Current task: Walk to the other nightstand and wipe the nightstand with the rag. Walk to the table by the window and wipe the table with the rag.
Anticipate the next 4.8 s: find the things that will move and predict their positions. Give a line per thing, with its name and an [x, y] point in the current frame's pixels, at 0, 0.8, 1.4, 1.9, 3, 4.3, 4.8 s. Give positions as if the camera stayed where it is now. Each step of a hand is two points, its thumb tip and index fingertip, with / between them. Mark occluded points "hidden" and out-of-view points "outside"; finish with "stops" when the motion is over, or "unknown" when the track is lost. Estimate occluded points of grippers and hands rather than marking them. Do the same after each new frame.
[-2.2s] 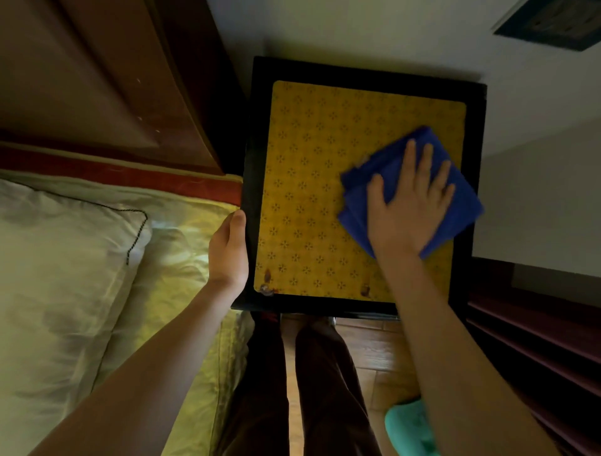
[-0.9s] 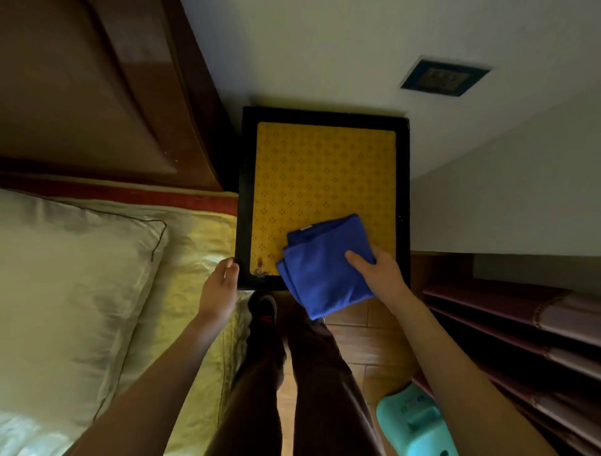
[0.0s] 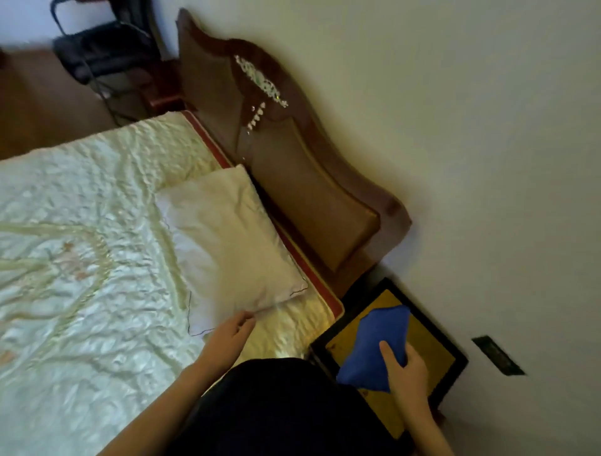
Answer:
blue folded rag: [377, 348] outside outside outside hidden hidden outside
left hand: [255, 318]/[260, 320] outside outside unknown
right hand: [381, 341]/[380, 351] outside outside outside unknown

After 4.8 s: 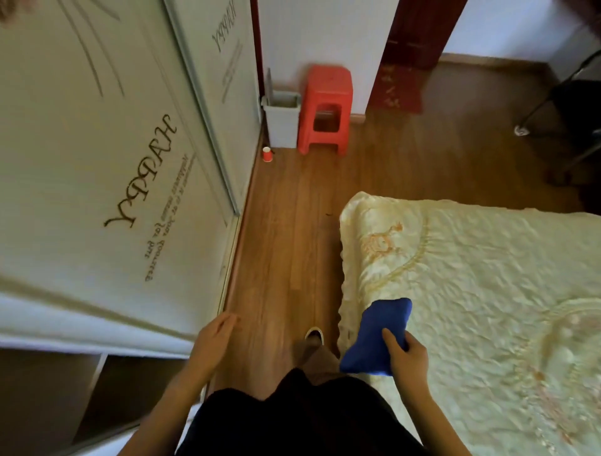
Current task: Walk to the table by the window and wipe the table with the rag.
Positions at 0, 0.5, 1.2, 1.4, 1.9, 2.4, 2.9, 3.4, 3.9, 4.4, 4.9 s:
blue folded rag: [378, 338] [359, 183] [385, 100] [387, 81] [408, 35] [454, 39] [514, 41] [558, 26] outside outside outside
left hand: [231, 318]/[239, 322] [235, 205]/[246, 208] [308, 75]/[312, 76] [310, 67]/[315, 67] [336, 31]/[332, 41] [412, 12]/[413, 15] [461, 20]/[462, 23] [505, 11]/[502, 19] outside/[573, 1] outside outside
right hand: [383, 332]/[389, 352] [363, 180]/[366, 190] [390, 97]/[389, 105] [391, 76]/[389, 85] [411, 34]/[410, 38] [460, 34]/[453, 44] [520, 39]/[512, 44] [564, 22]/[557, 31] outside outside outside

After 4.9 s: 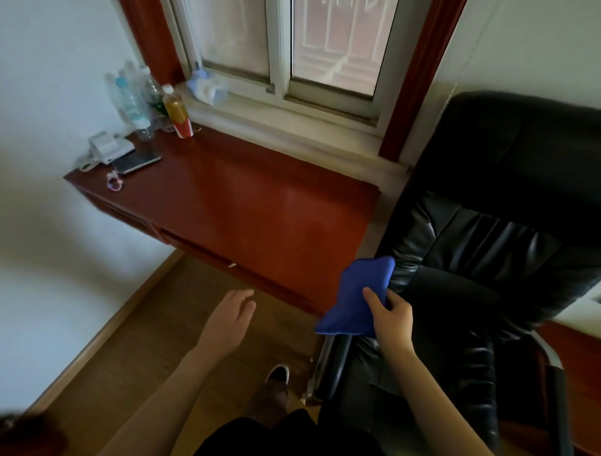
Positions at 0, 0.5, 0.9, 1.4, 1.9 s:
blue folded rag: [358, 297] [323, 239] [325, 244] [335, 210] [340, 190]
left hand: [252, 301]/[253, 292] [282, 224]/[282, 211] [283, 235]/[286, 223] stops
right hand: [364, 288]/[364, 299] [337, 239]/[335, 243] [323, 252]/[338, 236] [320, 214]/[331, 201] [334, 181]/[343, 175]

